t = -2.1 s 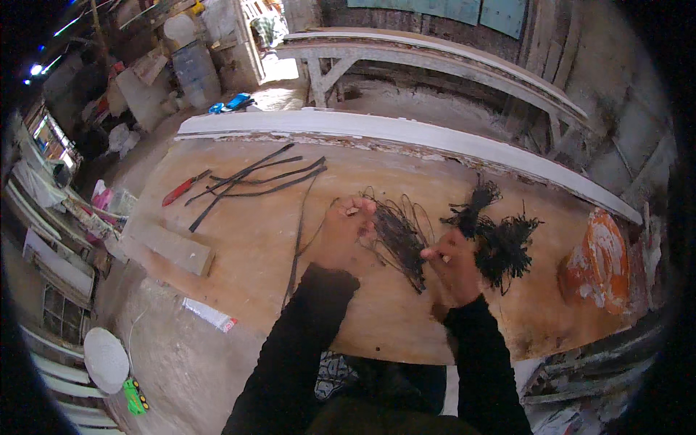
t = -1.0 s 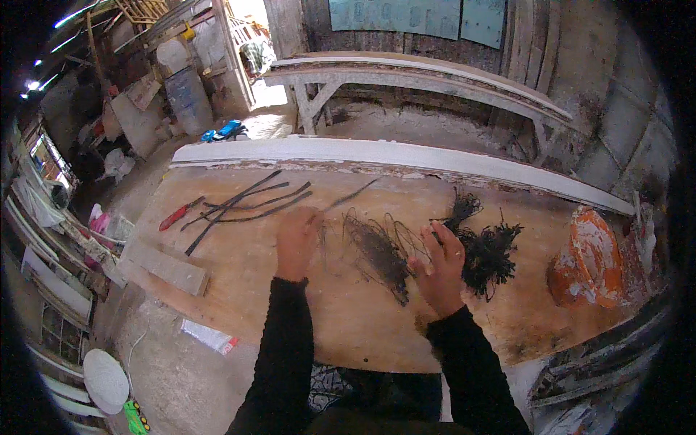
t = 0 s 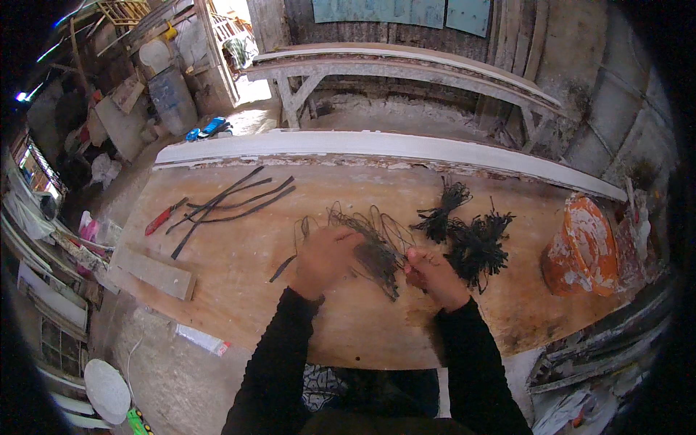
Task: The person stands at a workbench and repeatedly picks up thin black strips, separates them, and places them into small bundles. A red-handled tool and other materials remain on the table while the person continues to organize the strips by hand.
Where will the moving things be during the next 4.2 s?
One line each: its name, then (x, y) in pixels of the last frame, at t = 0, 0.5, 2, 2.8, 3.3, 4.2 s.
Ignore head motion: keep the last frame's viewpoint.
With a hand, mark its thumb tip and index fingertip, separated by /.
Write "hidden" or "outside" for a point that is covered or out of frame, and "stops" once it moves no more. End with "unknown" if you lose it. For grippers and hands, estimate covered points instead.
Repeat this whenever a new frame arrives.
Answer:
thin black strip: (285, 265) (409, 217) (383, 233) (379, 225) (377, 221) (402, 234)
left hand: (349, 248)/(360, 236) (335, 233)/(344, 222) (386, 257)/(391, 260) (379, 247)/(386, 251) (375, 246)/(380, 248) (385, 259)/(384, 254)
right hand: (412, 252)/(406, 271) (490, 222)/(478, 209) (393, 261)/(397, 258) (390, 272)/(391, 263) (393, 261)/(390, 255) (397, 259)/(401, 257)

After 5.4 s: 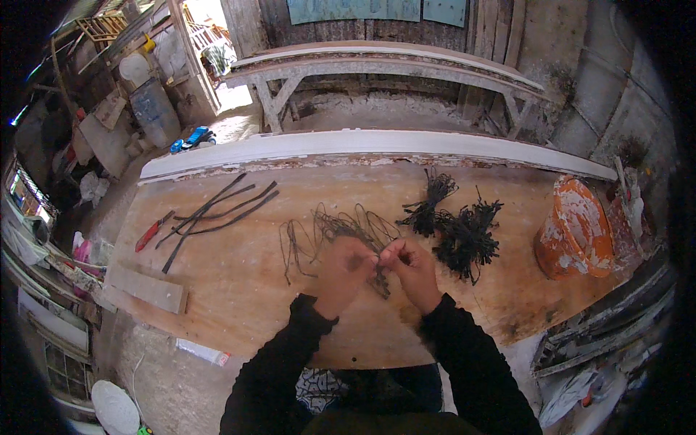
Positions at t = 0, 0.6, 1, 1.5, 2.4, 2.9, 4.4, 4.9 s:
thin black strip: (381, 252) (385, 247) (389, 243) (382, 239) (380, 248) (380, 249) (375, 235) (354, 233)
left hand: (373, 260)/(364, 250) (370, 254)/(359, 243) (371, 259)/(366, 246) (373, 257)/(367, 248) (375, 254)/(374, 246) (376, 254)/(375, 252) (355, 241)/(349, 226) (355, 250)/(343, 226)
right hand: (383, 257)/(387, 257) (382, 260)/(384, 250) (386, 259)/(387, 251) (385, 258)/(387, 256) (385, 255)/(383, 251) (382, 257)/(382, 245) (414, 236)/(402, 233) (393, 257)/(390, 240)

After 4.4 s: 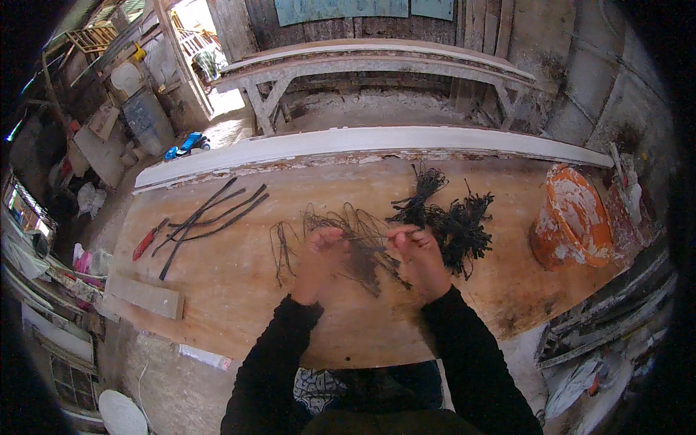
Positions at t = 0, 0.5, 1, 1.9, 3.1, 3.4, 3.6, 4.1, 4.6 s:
thin black strip: (361, 237) (340, 236) (336, 240) (339, 238) (335, 244) (345, 246) (373, 247) (338, 243) (357, 250)
left hand: (343, 244)/(336, 229) (342, 254)/(330, 230) (321, 237)/(316, 233) (323, 237)/(317, 234) (318, 230)/(314, 232) (331, 237)/(329, 237) (356, 265)/(355, 263) (316, 234)/(314, 235) (337, 250)/(341, 244)
right hand: (400, 237)/(388, 234) (381, 259)/(377, 241) (376, 261)/(377, 250) (384, 251)/(384, 248) (370, 280)/(364, 274) (373, 274)/(371, 272) (385, 246)/(389, 243) (369, 271)/(369, 263) (379, 263)/(380, 256)

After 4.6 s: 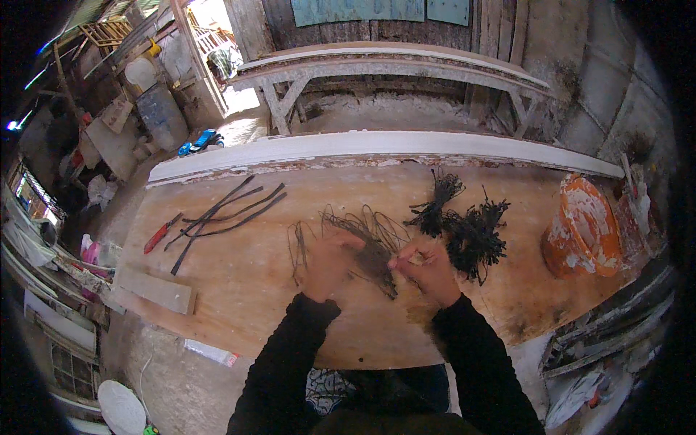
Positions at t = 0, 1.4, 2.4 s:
thin black strip: (375, 252) (418, 254) (422, 255)
left hand: (354, 252)/(359, 246) (403, 294)/(403, 289) (416, 302)/(417, 299)
right hand: (396, 266)/(398, 259) (426, 226)/(428, 222) (424, 225)/(429, 227)

